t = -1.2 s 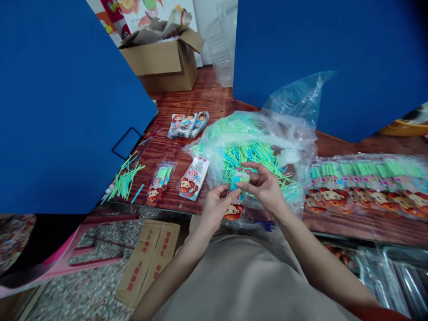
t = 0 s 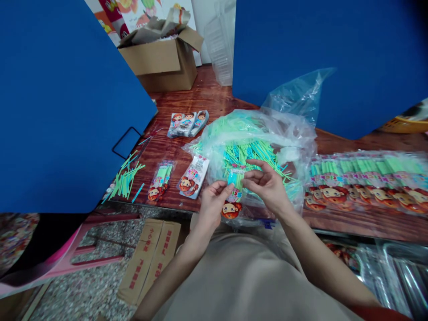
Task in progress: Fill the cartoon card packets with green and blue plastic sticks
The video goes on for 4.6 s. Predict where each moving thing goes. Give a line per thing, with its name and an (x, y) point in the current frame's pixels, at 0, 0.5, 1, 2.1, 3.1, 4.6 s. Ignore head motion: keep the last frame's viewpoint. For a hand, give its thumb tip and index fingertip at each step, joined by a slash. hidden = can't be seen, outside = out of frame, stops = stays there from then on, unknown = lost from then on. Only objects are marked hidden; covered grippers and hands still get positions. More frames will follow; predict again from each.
cartoon card packet with sticks: (234, 192) (233, 192) (234, 192) (237, 194) (188, 188) (159, 181)
left hand: (236, 185)/(230, 188) (235, 184)/(230, 187) (236, 184)/(231, 187) (240, 187)/(234, 188) (186, 180)/(183, 184) (193, 170)/(189, 174)
right hand: (242, 182)/(246, 164) (241, 181)/(245, 163) (242, 180)/(246, 163) (240, 180)/(244, 164) (244, 177)/(245, 170) (249, 191)/(246, 188)

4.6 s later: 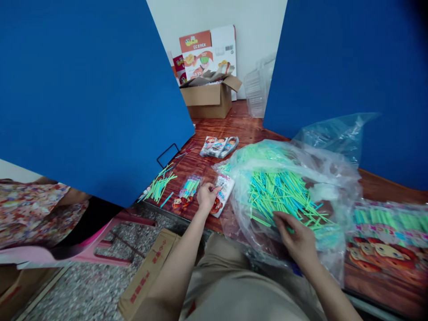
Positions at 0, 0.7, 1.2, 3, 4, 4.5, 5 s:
cartoon card packet: (220, 195) (219, 195) (217, 193) (248, 243) (250, 226) (249, 227) (258, 233)
bunch of green and blue sticks: hidden hidden hidden hidden (297, 192) (288, 192) (290, 192)
left hand: (220, 187)/(215, 191) (214, 185)/(215, 192) (210, 186)/(212, 184) (248, 219)/(243, 226) (252, 207)/(251, 213) (253, 208)/(253, 213) (263, 213)/(263, 217)
right hand: (278, 221)/(274, 217) (285, 224)/(282, 219) (290, 220)/(285, 212) (273, 207)/(276, 209) (281, 196)/(282, 198) (280, 189)/(275, 198) (287, 184)/(286, 187)

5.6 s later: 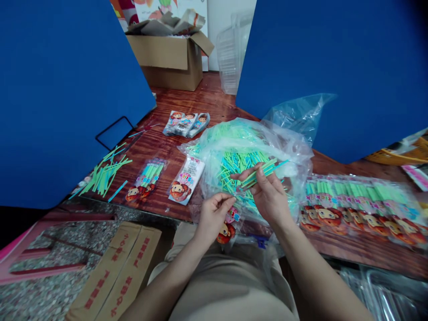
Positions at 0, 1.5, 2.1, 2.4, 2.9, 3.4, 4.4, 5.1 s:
cartoon card packet: (229, 219) (231, 213) (230, 217) (232, 217) (232, 218) (234, 216) (236, 212) (237, 212)
bunch of green and blue sticks: (260, 175) (236, 198) (235, 205) (237, 206) (238, 206) (240, 202) (239, 197) (240, 196)
left hand: (237, 198)/(235, 202) (233, 194)/(232, 194) (234, 197)/(234, 200) (238, 198)/(236, 202) (239, 200)/(238, 205) (245, 206)/(239, 202) (249, 210)/(240, 209) (245, 207)/(235, 209)
right hand: (259, 169)/(253, 174) (267, 168)/(258, 157) (239, 200)/(239, 195) (243, 200)/(239, 196) (246, 200)/(248, 205) (245, 196)/(248, 199) (241, 203)/(243, 179) (239, 199)/(245, 178)

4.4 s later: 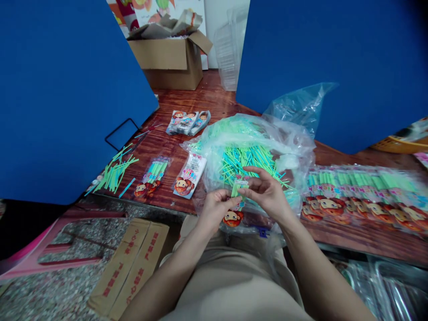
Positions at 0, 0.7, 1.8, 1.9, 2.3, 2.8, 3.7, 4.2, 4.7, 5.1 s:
cartoon card packet: (236, 202) (237, 203) (148, 179) stops
cartoon card packet: (190, 175) (190, 175) (190, 175) (190, 175) (190, 175) (191, 175) (189, 172) (184, 170) (198, 183) (209, 220)
bunch of green and blue sticks: (239, 188) (239, 187) (153, 170) stops
left hand: (247, 199)/(239, 199) (243, 197)/(235, 200) (151, 170)/(144, 177) (151, 171)/(144, 176) (169, 167)/(168, 167) (188, 166)/(183, 171) (184, 163)/(185, 171) (173, 164)/(174, 164) (198, 166)/(196, 173) (218, 194)/(214, 207)
right hand: (239, 192)/(242, 171) (238, 189)/(243, 170) (241, 191)/(241, 185) (237, 194)/(237, 188) (245, 191)/(246, 187) (249, 189)/(247, 187) (247, 202)/(239, 200) (248, 200)/(240, 198) (258, 180)/(255, 179) (245, 180)/(249, 176)

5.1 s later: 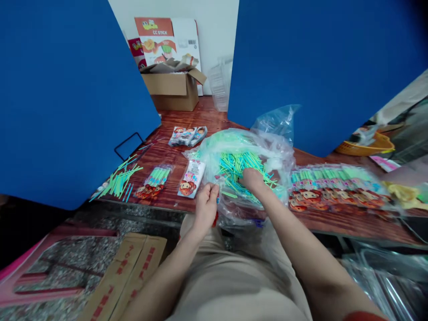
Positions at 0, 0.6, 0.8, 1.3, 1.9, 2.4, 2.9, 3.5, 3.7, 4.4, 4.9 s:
cartoon card packet: (213, 203) (213, 228) (213, 229) (220, 214) (220, 198) (222, 193) (226, 193) stops
bunch of green and blue sticks: hidden hidden hidden hidden (250, 170) (247, 170) (251, 155) (245, 160) (242, 161) (231, 177) (231, 180)
left hand: (218, 184)/(215, 197) (219, 205)/(217, 209) (222, 206)/(217, 208) (225, 194)/(223, 199) (225, 178)/(224, 186) (225, 177)/(226, 182) (230, 178)/(231, 183) (232, 179)/(233, 183) (231, 179)/(232, 180) (231, 177)/(229, 178) (230, 177)/(228, 179)
right hand: (240, 181)/(243, 178) (245, 178)/(247, 173) (241, 181)/(243, 174) (239, 177)/(242, 177) (241, 168)/(246, 170) (235, 172)/(238, 173) (250, 149)/(250, 153) (242, 159)/(243, 162) (240, 157)/(240, 162) (234, 162)/(232, 167) (245, 156)/(242, 159)

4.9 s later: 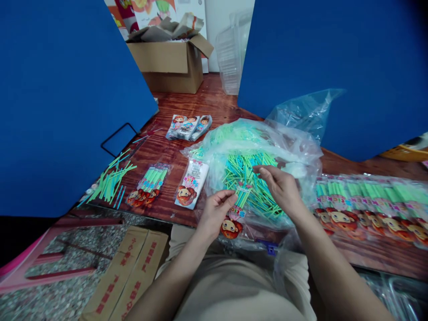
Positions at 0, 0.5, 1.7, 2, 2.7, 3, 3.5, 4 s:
left hand: (239, 196)/(237, 195) (237, 196)/(237, 196) (240, 195)/(239, 198) (241, 195)/(240, 198) (243, 197)/(241, 201) (240, 196)/(240, 199) (243, 196)/(241, 199) (252, 207)/(243, 205)
right hand: (263, 169)/(256, 170) (241, 197)/(239, 191) (245, 194)/(242, 193) (245, 195)/(244, 189) (247, 194)/(244, 187) (248, 195)/(249, 187) (247, 198)/(244, 192) (250, 191)/(247, 188)

